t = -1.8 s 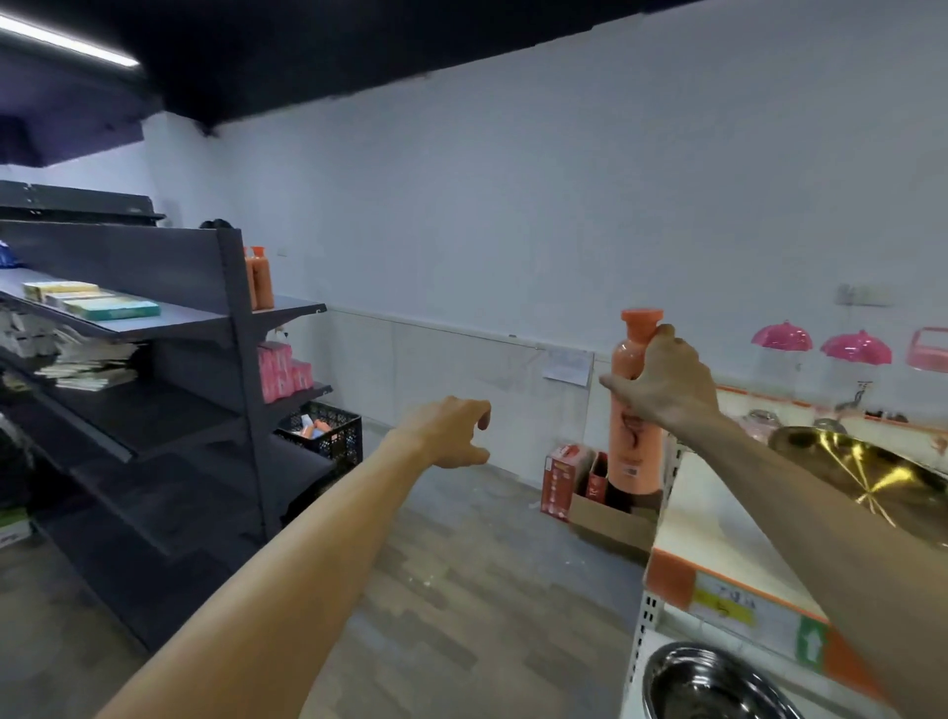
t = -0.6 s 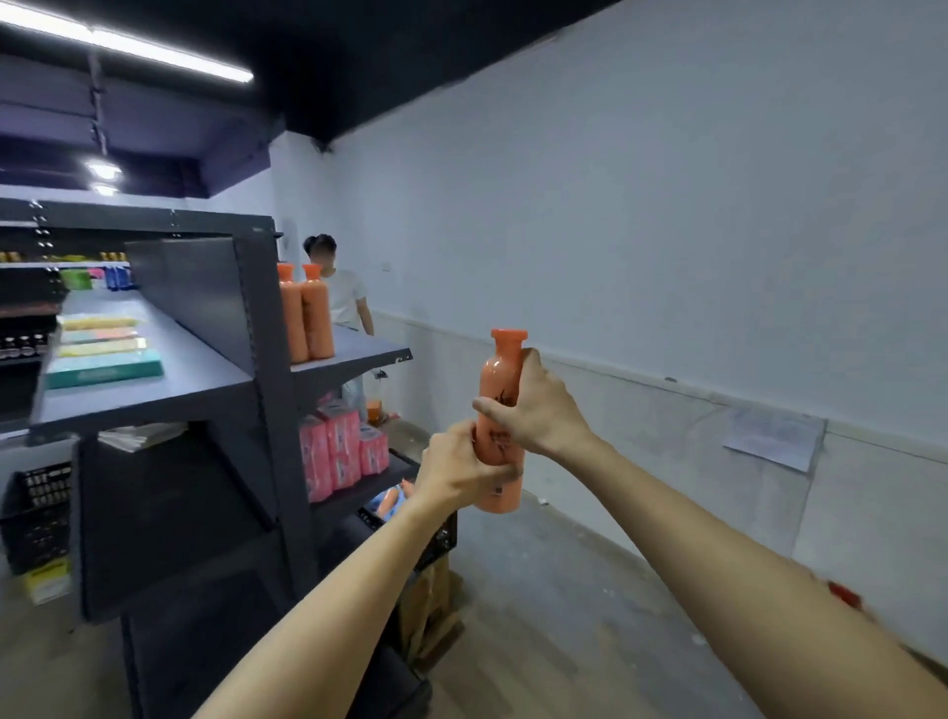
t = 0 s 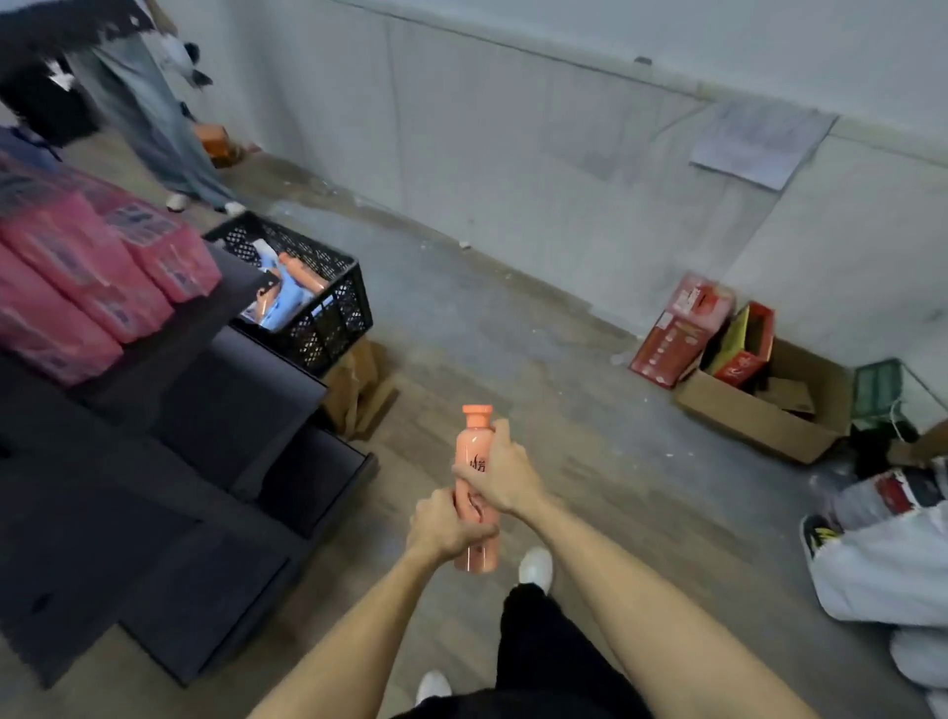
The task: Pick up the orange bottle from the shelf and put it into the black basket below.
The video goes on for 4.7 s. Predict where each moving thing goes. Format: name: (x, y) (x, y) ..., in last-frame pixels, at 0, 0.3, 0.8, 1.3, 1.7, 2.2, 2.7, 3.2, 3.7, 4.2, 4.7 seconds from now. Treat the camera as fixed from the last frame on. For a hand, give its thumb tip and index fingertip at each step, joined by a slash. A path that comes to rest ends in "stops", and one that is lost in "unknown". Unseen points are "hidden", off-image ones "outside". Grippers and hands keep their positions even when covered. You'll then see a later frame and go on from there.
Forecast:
orange shampoo bottle: (476, 489) (503, 399) (481, 276) (404, 175) (330, 148) (249, 124) (176, 69) outside outside outside outside
left hand: (501, 526)/(474, 512) (523, 413)/(500, 413) (501, 283)/(483, 288) (420, 178)/(407, 186) (352, 152)/(337, 163) (273, 135)/(267, 140) (202, 106)/(193, 118) outside outside outside outside
right hand: (450, 468)/(487, 443) (485, 378)/(508, 363) (465, 261)/(478, 248) (388, 159)/(397, 150) (312, 139)/(317, 133) (238, 129)/(226, 125) (163, 78)/(127, 65) outside outside outside outside

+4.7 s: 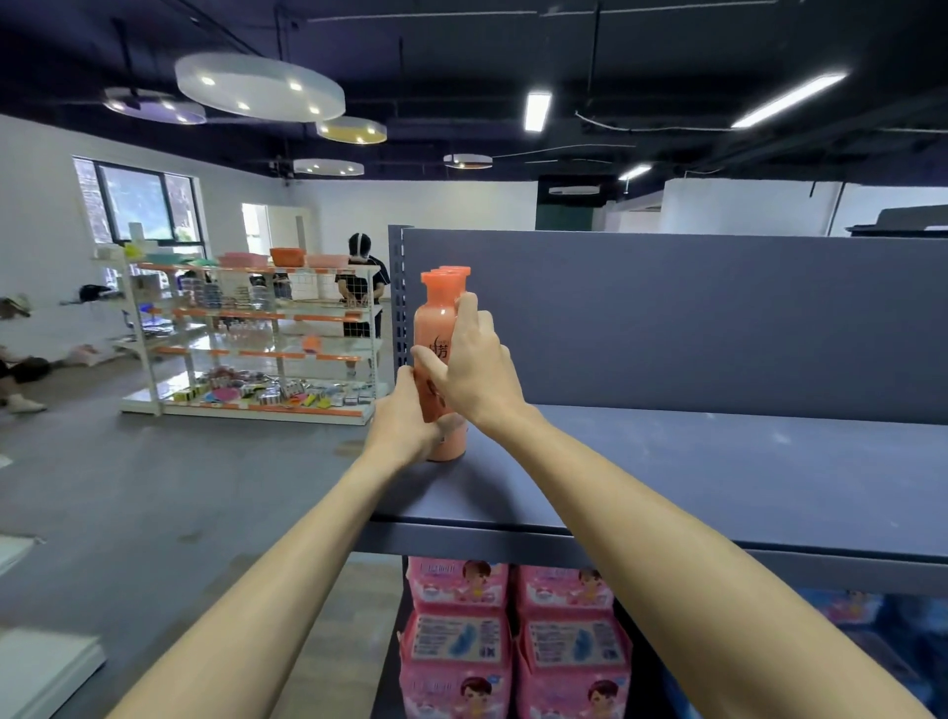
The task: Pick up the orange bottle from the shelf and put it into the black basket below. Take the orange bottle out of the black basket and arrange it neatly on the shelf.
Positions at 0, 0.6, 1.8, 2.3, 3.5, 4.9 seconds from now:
left hand: (462, 417)/(425, 384) (463, 423)/(425, 391) (768, 687)/(733, 628) outside outside outside
right hand: (419, 347)/(457, 313) (416, 350)/(457, 312) (811, 648)/(832, 597) outside outside outside

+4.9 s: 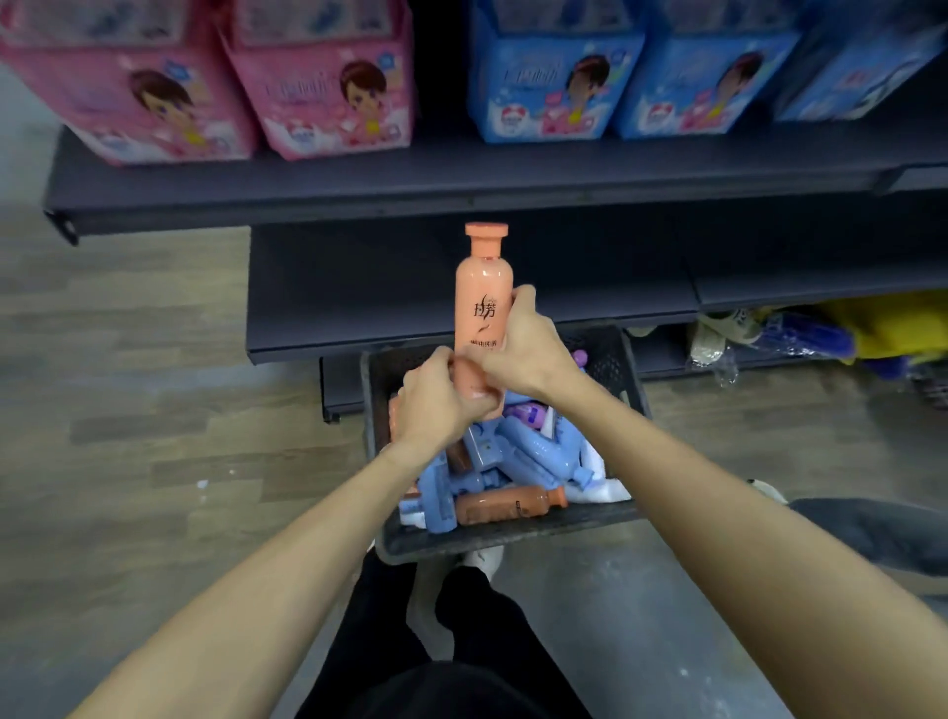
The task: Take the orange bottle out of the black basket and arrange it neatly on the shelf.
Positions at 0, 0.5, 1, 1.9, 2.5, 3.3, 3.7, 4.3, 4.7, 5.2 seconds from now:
orange shampoo bottle: (481, 319) (406, 172) hidden hidden hidden hidden hidden hidden hidden hidden
left hand: (501, 394)/(469, 377) (428, 310)/(389, 268) unknown
right hand: (460, 347)/(503, 313) (356, 123)/(433, 53) unknown

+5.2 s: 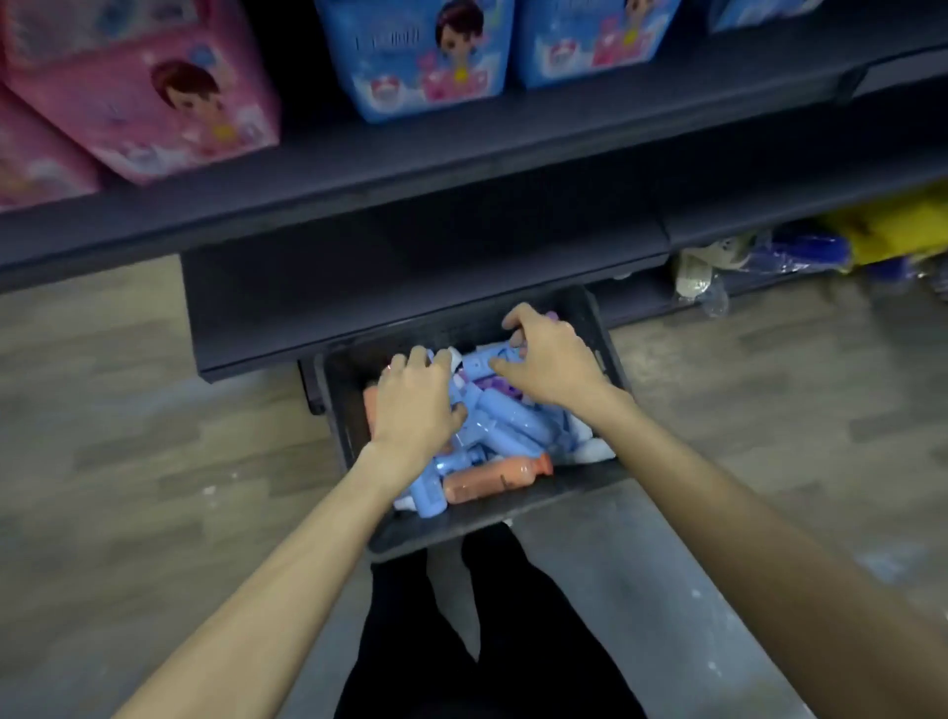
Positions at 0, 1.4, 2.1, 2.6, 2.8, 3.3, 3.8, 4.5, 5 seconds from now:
orange shampoo bottle: (496, 477) (494, 453) (455, 428) (392, 317) (310, 265) hidden hidden hidden hidden
left hand: (458, 403)/(440, 369) (495, 482)/(475, 454) (461, 467)/(457, 445) (449, 369)/(425, 331) (406, 336)/(390, 271) unknown
right hand: (494, 362)/(508, 329) (501, 448)/(512, 436) (451, 443)/(458, 417) (396, 317)/(440, 251) (334, 262)/(355, 126) unknown

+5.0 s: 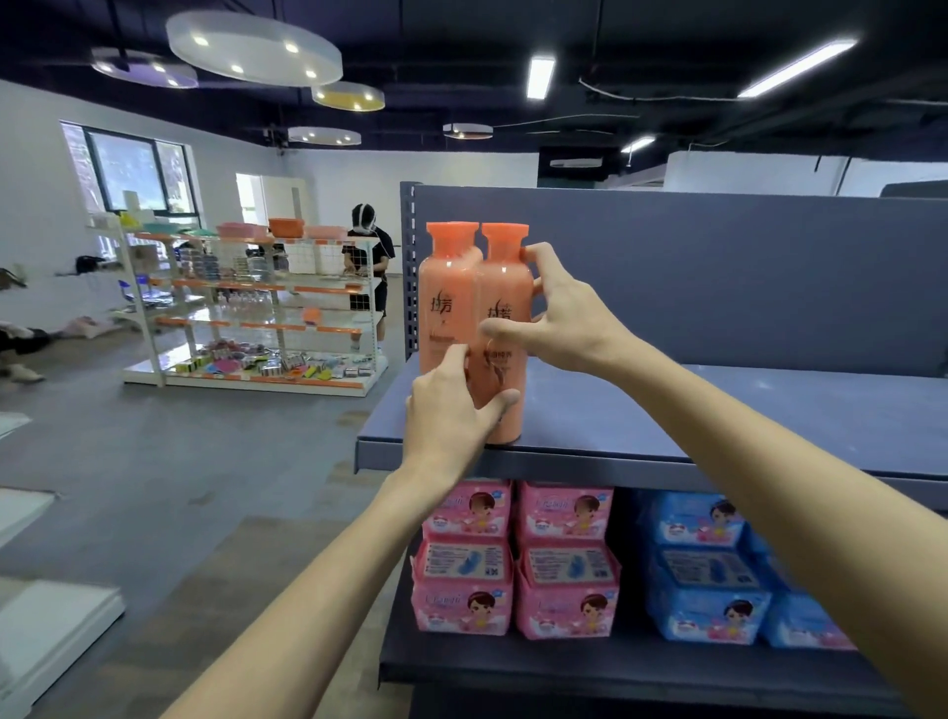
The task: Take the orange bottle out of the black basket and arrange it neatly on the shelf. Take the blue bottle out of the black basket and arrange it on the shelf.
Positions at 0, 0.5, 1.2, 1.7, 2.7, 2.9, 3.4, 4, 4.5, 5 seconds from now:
orange shampoo bottle: (502, 335) (527, 299) (511, 283) (514, 283) (514, 296) stops
left hand: (520, 388)/(480, 358) (537, 352)/(505, 335) (511, 336)/(485, 319) (513, 336)/(483, 316) (695, 469)/(674, 440) (723, 559)/(696, 522) outside outside outside outside
right hand: (486, 322)/(511, 268) (517, 303)/(534, 260) (503, 292)/(523, 261) (505, 289)/(524, 253) (721, 432)/(728, 407) (758, 526)/(759, 501) outside outside outside outside

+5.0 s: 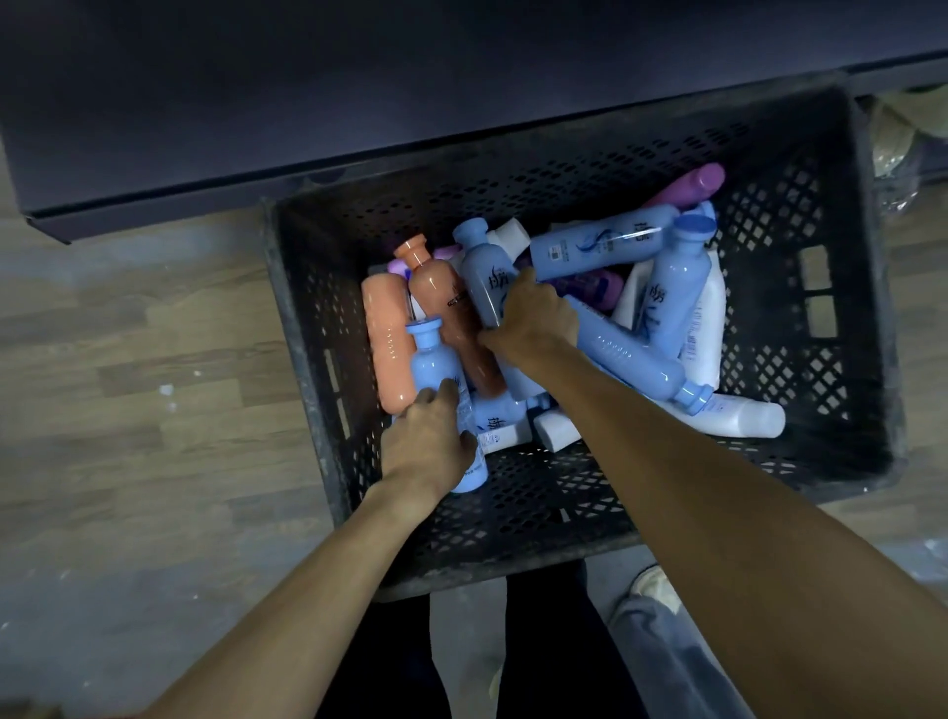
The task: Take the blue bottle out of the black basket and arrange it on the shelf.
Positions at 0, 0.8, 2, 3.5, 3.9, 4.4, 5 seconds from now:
blue shampoo bottle: (496, 304) (587, 82) hidden hidden hidden hidden hidden
left hand: (466, 425)/(452, 393) (635, 501)/(497, 362) unknown
right hand: (483, 336)/(524, 286) (429, 273)/outside unknown

